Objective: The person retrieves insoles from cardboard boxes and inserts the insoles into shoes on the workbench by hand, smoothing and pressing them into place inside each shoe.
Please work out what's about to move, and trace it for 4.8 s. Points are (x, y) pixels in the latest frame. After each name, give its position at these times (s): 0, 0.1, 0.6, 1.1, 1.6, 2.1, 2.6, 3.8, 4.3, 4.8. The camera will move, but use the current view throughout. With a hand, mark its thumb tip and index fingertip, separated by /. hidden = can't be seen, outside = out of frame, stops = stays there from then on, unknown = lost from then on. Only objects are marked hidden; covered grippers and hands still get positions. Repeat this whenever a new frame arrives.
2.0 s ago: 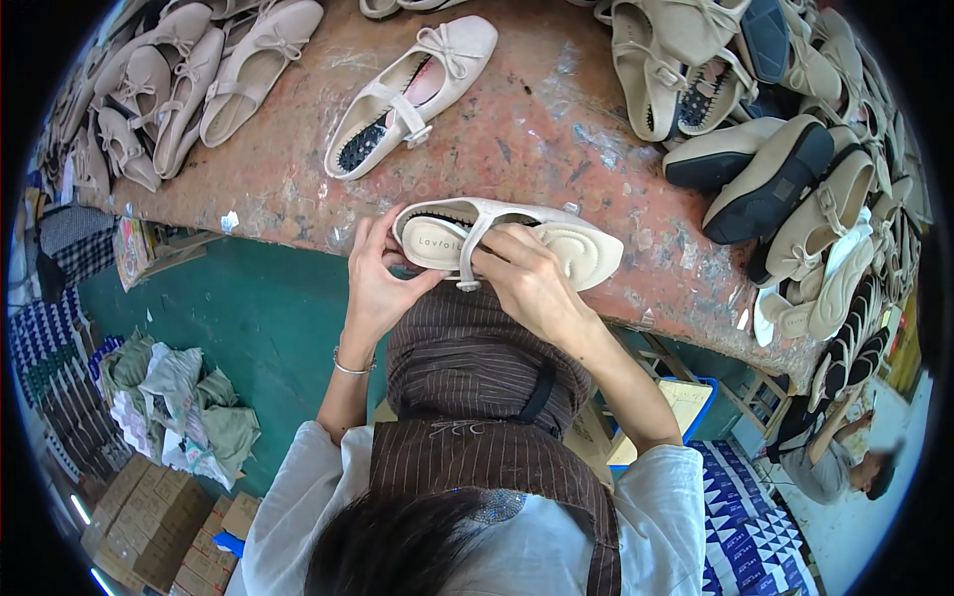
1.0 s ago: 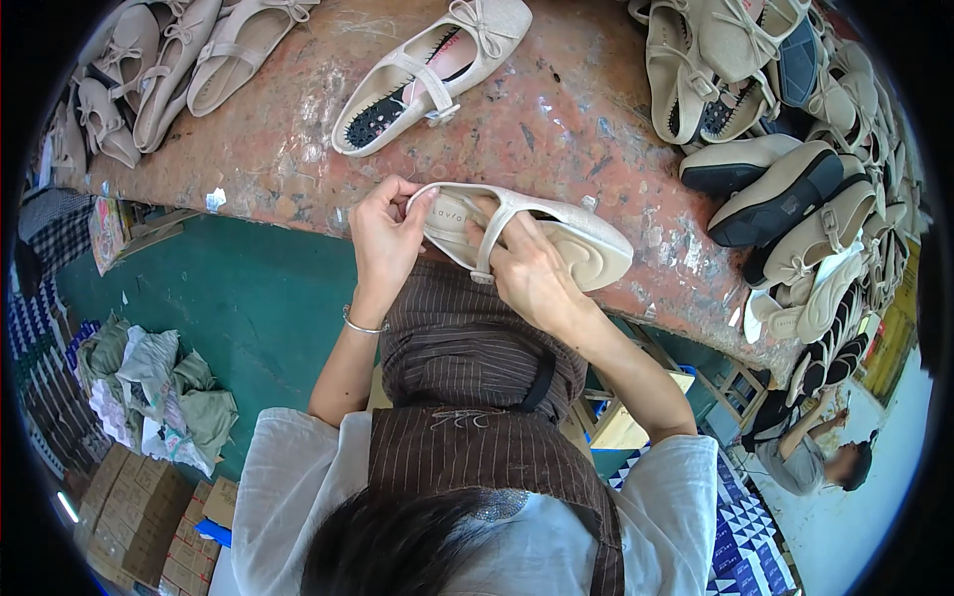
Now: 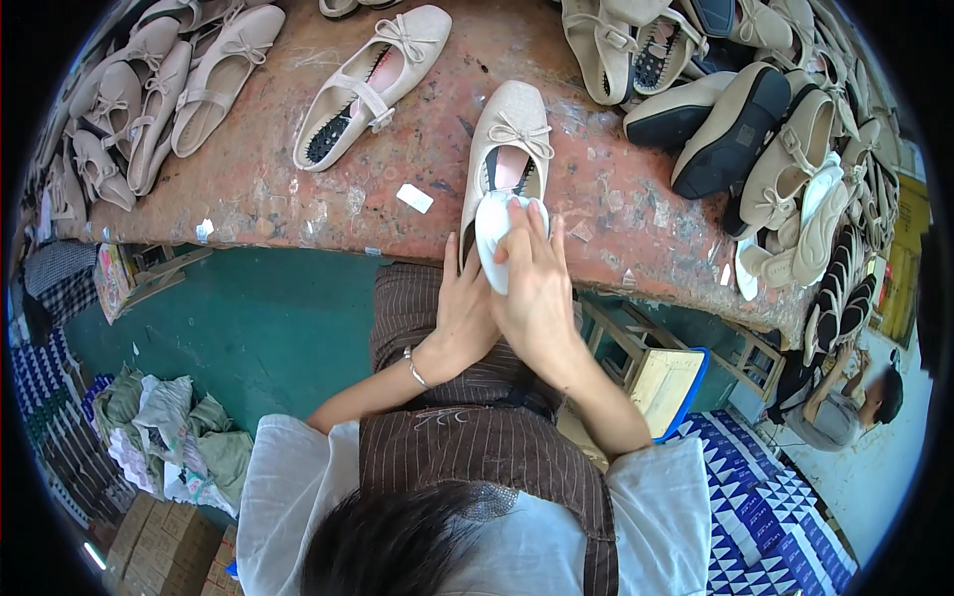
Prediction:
beige bow shoe: (505, 167) (504, 169) (503, 164) (506, 163) (483, 153) hidden hidden hidden hidden hidden
beige bow shoe: (373, 85) (373, 85) (373, 85) (373, 85) (373, 85) (373, 85) (450, 132) (460, 189) stops
beige insole with white underside: (504, 235) (503, 228) (494, 170) (503, 174) hidden hidden hidden hidden hidden hidden
beige insole with white underside: hidden hidden hidden hidden hidden hidden (811, 192) (469, 198) stops
left hand: (517, 294)/(515, 247) (515, 287)/(515, 242) (502, 281)/(510, 239) (506, 280)/(514, 242) (480, 263)/(480, 239) (255, 84)/(233, 69) (429, 195)/(430, 183) (403, 220)/(368, 188) (393, 200)/(377, 195) (372, 188)/(370, 195)
right hand: (506, 259)/(508, 236) (504, 238)/(506, 198) (500, 194)/(491, 153) (487, 208)/(511, 154) (476, 178)/(475, 170) (805, 196)/(817, 209) (833, 197)/(822, 176) (443, 218)/(422, 208) (440, 222)/(422, 204) (468, 234)/(453, 209)

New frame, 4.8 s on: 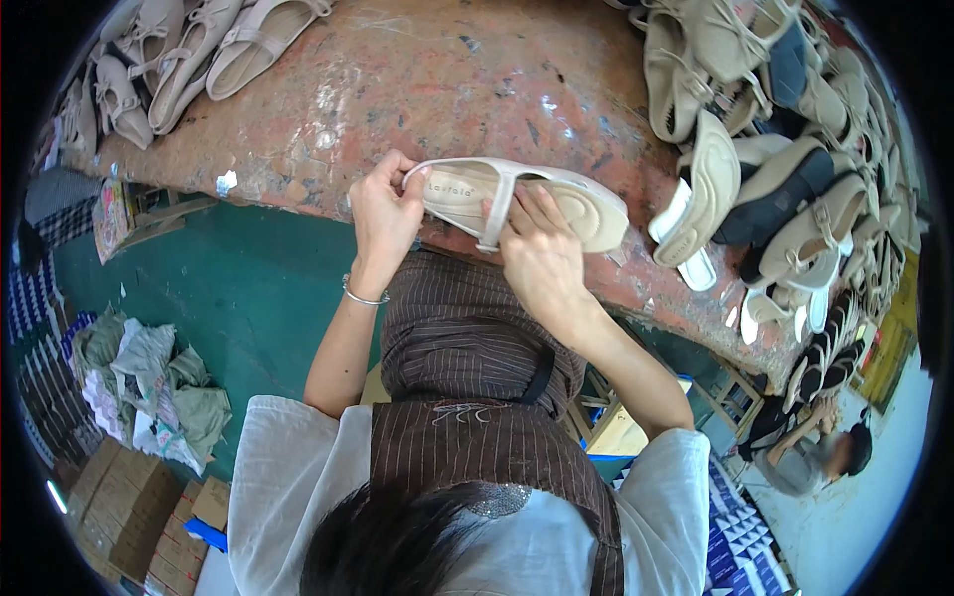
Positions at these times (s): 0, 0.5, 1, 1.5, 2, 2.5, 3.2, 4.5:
beige bow shoe: (514, 197) (538, 169) (541, 166) (536, 162) (460, 114) hidden hidden hidden
beige bow shoe: (674, 74) (674, 74) (674, 74) (674, 74) (674, 74) (674, 74) (652, 86) (495, 211)
beige insole with white underside: (519, 206) (536, 211) (538, 180) hidden hidden hidden hidden hidden
beige insole with white underside: (705, 189) (705, 189) (705, 189) (705, 189) (705, 189) (676, 174) (719, 307) (504, 219)
left hand: (419, 171)/(416, 178) (524, 296)/(527, 267) (528, 285)/(533, 247) (525, 285)/(532, 253) (422, 228)/(410, 188) (621, 195)/(621, 159) (669, 110)/(674, 100) (435, 230)/(399, 179)
right hand: (512, 238)/(501, 209) (541, 226)/(556, 210) (537, 192)/(547, 149) (527, 177)/(535, 155) (640, 220)/(645, 210) (674, 222)/(671, 217) (730, 325)/(713, 303) (473, 236)/(456, 221)

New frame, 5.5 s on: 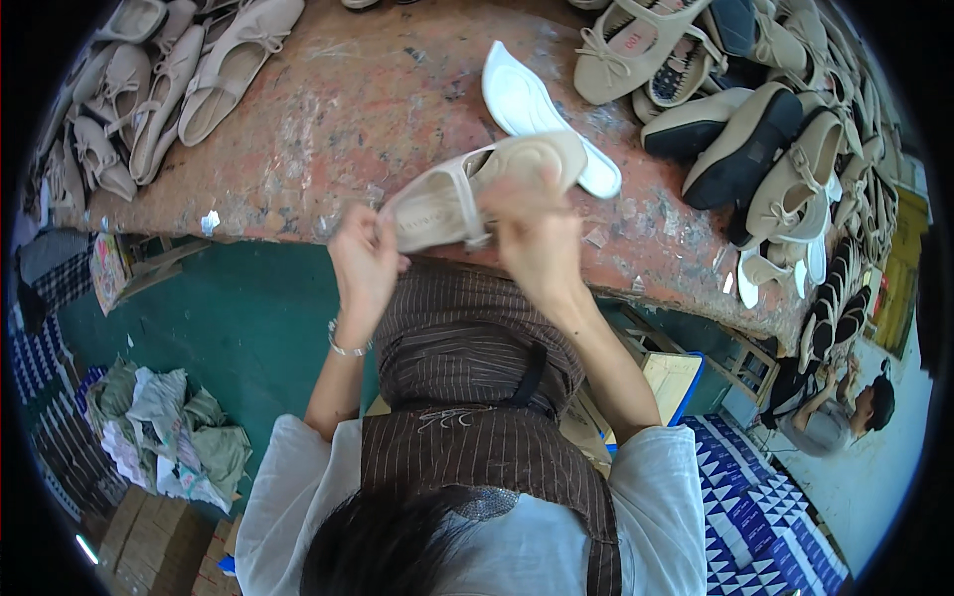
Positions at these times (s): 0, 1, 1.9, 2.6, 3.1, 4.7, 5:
beige bow shoe: (470, 191) (514, 170) (525, 173) (525, 173) (76, 103) hidden hidden
beige bow shoe: (638, 39) (638, 39) (638, 39) (638, 39) (638, 39) (489, 203) (493, 200)
beige insole with white underside: (489, 189) (496, 197) (522, 182) hidden hidden hidden hidden
beige insole with white underside: (544, 119) (544, 119) (544, 119) (544, 119) (525, 91) (568, 214) (521, 205)
left hand: (398, 217)/(392, 231) (524, 296)/(528, 260) (526, 297)/(533, 263) (527, 287)/(525, 252) unknown
right hand: (502, 211)/(493, 198) (505, 219)/(507, 178) (517, 216)/(529, 173) (517, 184)/(515, 172) (518, 142)/(545, 93) (559, 243)/(541, 224) (502, 226)/(488, 210)

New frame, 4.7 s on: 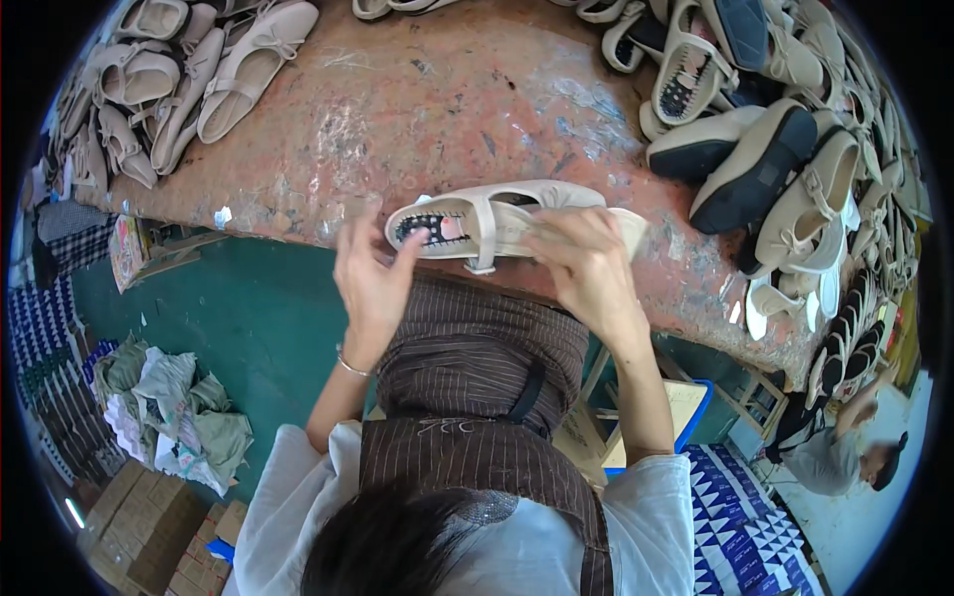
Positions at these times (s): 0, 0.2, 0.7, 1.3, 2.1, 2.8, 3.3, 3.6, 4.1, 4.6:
beige bow shoe: (492, 218) (496, 215) (500, 215) (503, 222) (522, 215) (534, 202) (531, 196) (533, 194) (532, 191) (494, 183)
beige insole with white underside: (563, 232) (518, 221) (501, 223) (507, 232) (531, 222) (526, 233) (526, 212) (533, 201) hidden hidden
left hand: (427, 231)/(388, 201) (439, 230)/(396, 190) (437, 239)/(401, 195) (411, 197)/(408, 200) (510, 323)/(505, 299) (515, 311)/(518, 274) (519, 312)/(528, 270) (524, 304)/(533, 263) (519, 305)/(528, 276) (506, 293)/(511, 264)
right hand: (553, 261)/(536, 241) (498, 242)/(484, 225) (485, 233)/(457, 220) (465, 259)/(431, 240) (538, 195)/(563, 158) (526, 253)/(521, 211) (520, 238)/(535, 192) (515, 238)/(542, 184) (513, 233)/(523, 195) (497, 198)/(509, 178)

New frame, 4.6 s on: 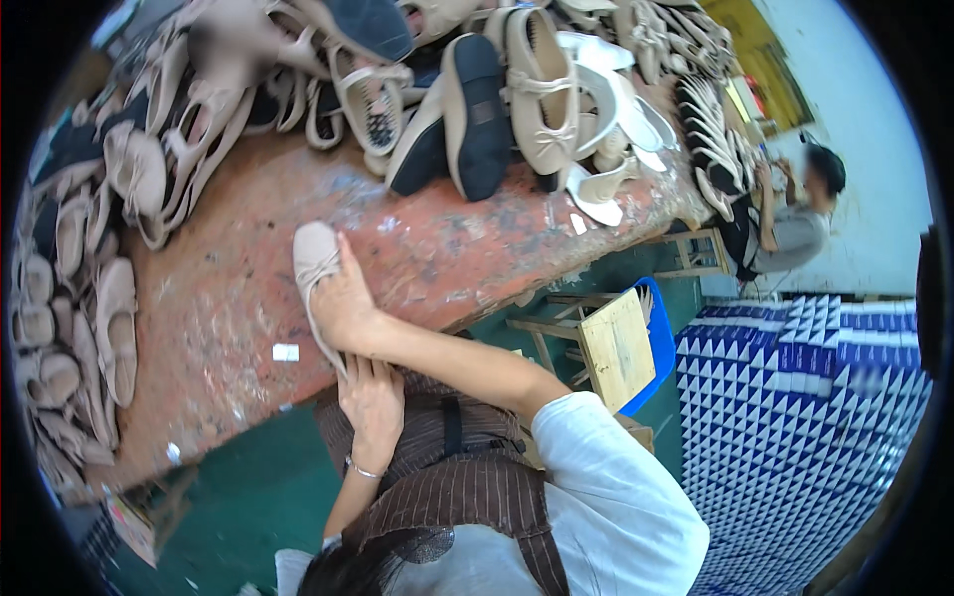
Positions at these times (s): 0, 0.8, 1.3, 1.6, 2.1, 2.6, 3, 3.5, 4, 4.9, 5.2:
beige bow shoe: (541, 89) (541, 89) (382, 267) (319, 336) (316, 332) (319, 335) (326, 339) (322, 305) (313, 286) (304, 293) (294, 290)
beige insole with white underside: hidden (586, 113) (557, 236) (392, 302) (333, 331) (329, 340) (338, 343) (319, 298) (305, 302) hidden hidden
left hand: (387, 367)/(372, 344) (418, 93)/(486, 67) (359, 324)/(347, 313) (288, 386)/(257, 368) (286, 375)/(251, 360) (277, 360)/(259, 359) (256, 356)/(258, 359) (339, 378)/(333, 389) (389, 370)/(371, 346) (379, 373)/(360, 343) (367, 367)/(352, 342)
right hand: (329, 306)/(328, 284) (590, 99)/(596, 100) (573, 198)/(543, 198) (400, 324)/(367, 301) (319, 356)/(307, 353) (310, 364)/(302, 360) (318, 373)/(291, 364) (316, 259)/(316, 223) (325, 311)/(301, 291) (313, 317)/(306, 288) (295, 303)/(291, 280)

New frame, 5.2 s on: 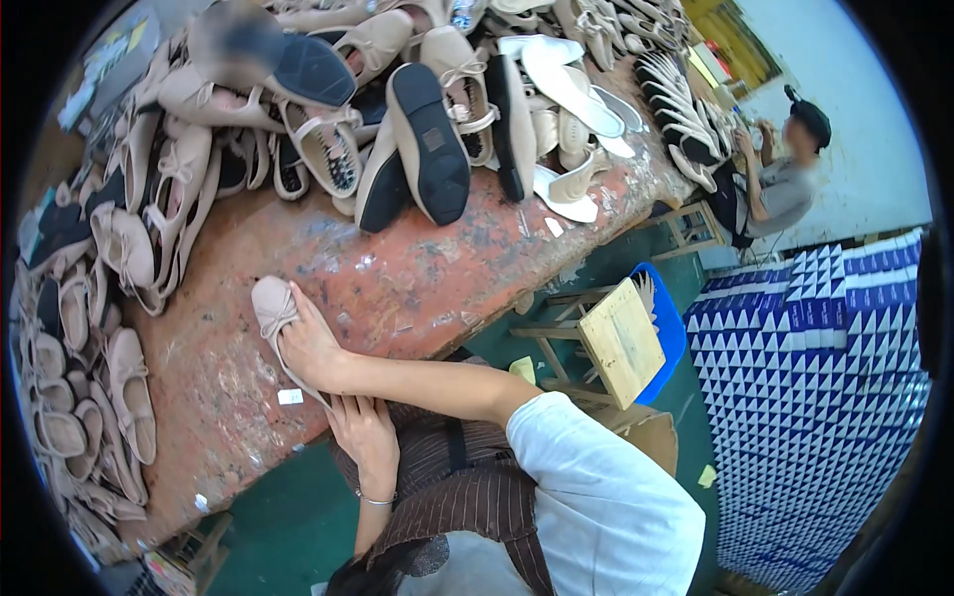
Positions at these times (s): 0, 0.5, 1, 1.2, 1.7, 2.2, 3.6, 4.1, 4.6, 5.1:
beige shoe with black sole: (428, 143) (428, 143) (406, 152) (365, 316) (332, 371) (339, 369) (342, 367) (346, 338) (350, 321) (351, 315)
beige insole with white underside: hidden (574, 185) (600, 205) (553, 240) (378, 340) (340, 366) (337, 372) (333, 338) (359, 362) hidden
left hand: (371, 399)/(353, 377) (80, 409)/(50, 420) (412, 131)/(363, 96) (347, 370)/(313, 333) (290, 415)/(264, 414) (317, 423)/(267, 407) (280, 401)/(280, 407) (359, 407)/(342, 405) (396, 414)/(379, 379) (409, 392)/(387, 367)
right hand: (293, 349)/(287, 327) (590, 154)/(597, 162) (618, 195)/(596, 179) (581, 217)/(547, 201) (379, 361)/(352, 356) (337, 390)/(318, 388) (347, 399)/(320, 390) (315, 308)/(315, 249) (374, 385)/(345, 350) (347, 334)/(329, 313)

